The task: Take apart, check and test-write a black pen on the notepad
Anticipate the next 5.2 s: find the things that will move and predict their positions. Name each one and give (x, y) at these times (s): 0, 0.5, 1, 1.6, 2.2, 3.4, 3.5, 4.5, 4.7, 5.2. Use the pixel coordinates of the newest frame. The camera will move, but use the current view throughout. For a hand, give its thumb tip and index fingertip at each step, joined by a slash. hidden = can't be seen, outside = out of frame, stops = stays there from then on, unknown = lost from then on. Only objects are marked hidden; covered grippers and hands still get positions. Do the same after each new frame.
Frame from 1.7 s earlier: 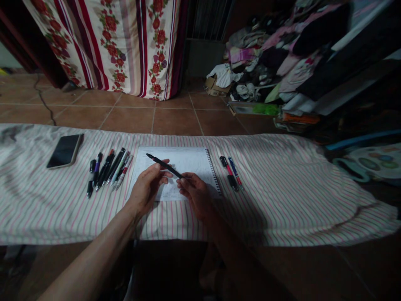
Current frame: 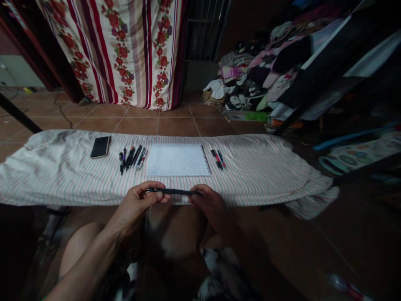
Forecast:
black pen: (174, 191) (170, 297) outside outside outside outside outside stops
left hand: (166, 193)/(163, 187) outside outside outside outside outside outside outside outside outside
right hand: (191, 195)/(191, 192) (198, 298)/(194, 286) outside outside (175, 292)/outside (179, 293)/(180, 297) (180, 290)/(178, 289) (181, 289)/(174, 270) (180, 293)/(179, 285) (183, 290)/(173, 278)

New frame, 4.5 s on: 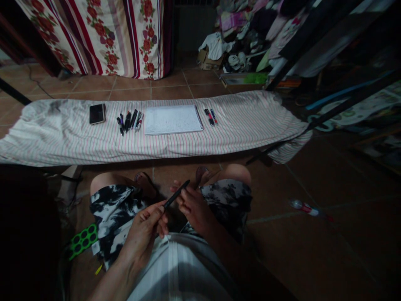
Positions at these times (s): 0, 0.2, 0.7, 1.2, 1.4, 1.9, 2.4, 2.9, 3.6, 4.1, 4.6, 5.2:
right hand: (181, 189)/(176, 185) (180, 192)/(180, 191) (182, 189)/(176, 189) (183, 187)/(182, 193) (185, 188)/(180, 184) (186, 186)/(183, 188) (185, 186)/(186, 191) (181, 190)/(181, 190) (182, 187)/(182, 191) (182, 187)/(184, 191) (182, 188)/(182, 191) (185, 186)/(185, 190)

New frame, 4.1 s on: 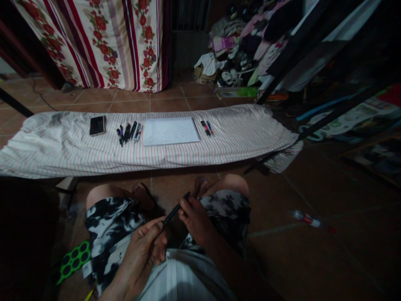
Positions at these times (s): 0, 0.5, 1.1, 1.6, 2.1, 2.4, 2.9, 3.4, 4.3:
black pen: (172, 213) (172, 214) (174, 214) (173, 196) (177, 142) (175, 124) (168, 123) (170, 124) (172, 124)
left hand: (166, 221)/(171, 220) (167, 223)/(172, 221) (170, 223)/(175, 218) (173, 201)/(177, 198) (178, 148)/(181, 147) (178, 128)/(178, 128) (172, 126)/(171, 126) (170, 122)/(170, 123) (168, 125)/(169, 122)
right hand: (179, 199)/(181, 203) (180, 200)/(180, 203) (182, 198)/(183, 202) (177, 184)/(173, 186) (175, 133)/(174, 140) (174, 118)/(175, 124) (171, 127)/(171, 128) (177, 126)/(175, 126) (179, 124)/(181, 123)

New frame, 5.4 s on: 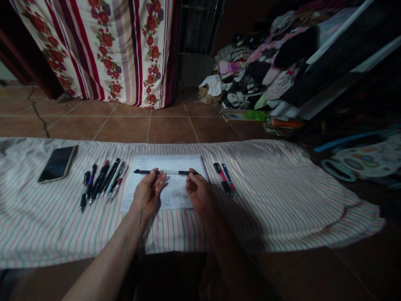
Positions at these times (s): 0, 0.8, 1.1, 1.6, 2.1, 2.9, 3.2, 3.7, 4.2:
black pen: (182, 172) (187, 173) (188, 174) (189, 172) (191, 170) (196, 171) (197, 171) stops
black pen upper barrel: (146, 171) (150, 172) (150, 172) (154, 174) (156, 170) (160, 168) (160, 170) (165, 175) (162, 174)
left hand: (155, 174)/(157, 171) (160, 177)/(161, 174) (160, 177)/(160, 173) (157, 173)/(161, 173) (153, 170)/(159, 168) (168, 174)/(173, 177) (166, 178)/(166, 181) (167, 181)/(166, 184) (167, 180)/(165, 184)
right hand: (189, 174)/(191, 170) (193, 173)/(194, 169) (194, 173)/(194, 169) (195, 169)/(196, 171) (197, 168)/(199, 172) (200, 169)/(200, 169) stops

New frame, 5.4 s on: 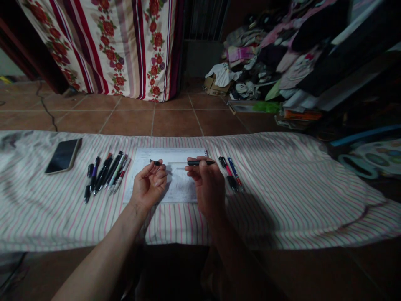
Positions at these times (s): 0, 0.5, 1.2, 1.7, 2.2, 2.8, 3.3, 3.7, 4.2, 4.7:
black pen: (195, 163) (190, 164) (186, 164) (173, 165) (170, 165) (169, 165) (170, 166) (170, 169) stops
left hand: (155, 164)/(159, 161) (159, 165)/(164, 161) (161, 166)/(167, 162) (163, 166)/(169, 164) (164, 166)/(169, 164) (165, 166)/(168, 163) (167, 167)/(170, 165) (171, 169)/(173, 170) (165, 170)/(167, 170) (174, 168)/(171, 178)
right hand: (203, 160)/(199, 160) (196, 161)/(194, 161) (193, 162)/(191, 161) (182, 166)/(181, 162) (180, 167)/(180, 162) (180, 171)/(179, 167) (179, 170)/(180, 172) (181, 168)/(178, 185) (174, 176)/(176, 167) (179, 174)/(176, 166)

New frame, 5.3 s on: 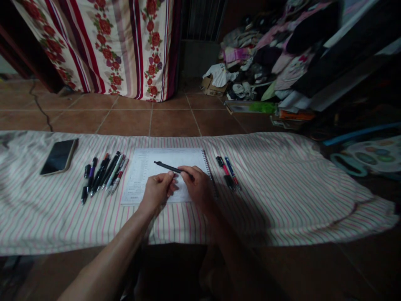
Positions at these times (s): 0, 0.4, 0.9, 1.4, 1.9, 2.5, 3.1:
black pen: (174, 169) (173, 176) (177, 187) (192, 241) hidden hidden hidden
left hand: (175, 171)/(177, 182) (171, 182)/(174, 170) (174, 190)/(176, 183) (183, 250)/(188, 224) unknown
right hand: (183, 172)/(178, 169) (182, 179)/(176, 176) (182, 184)/(184, 183) (190, 236)/(191, 220) unknown

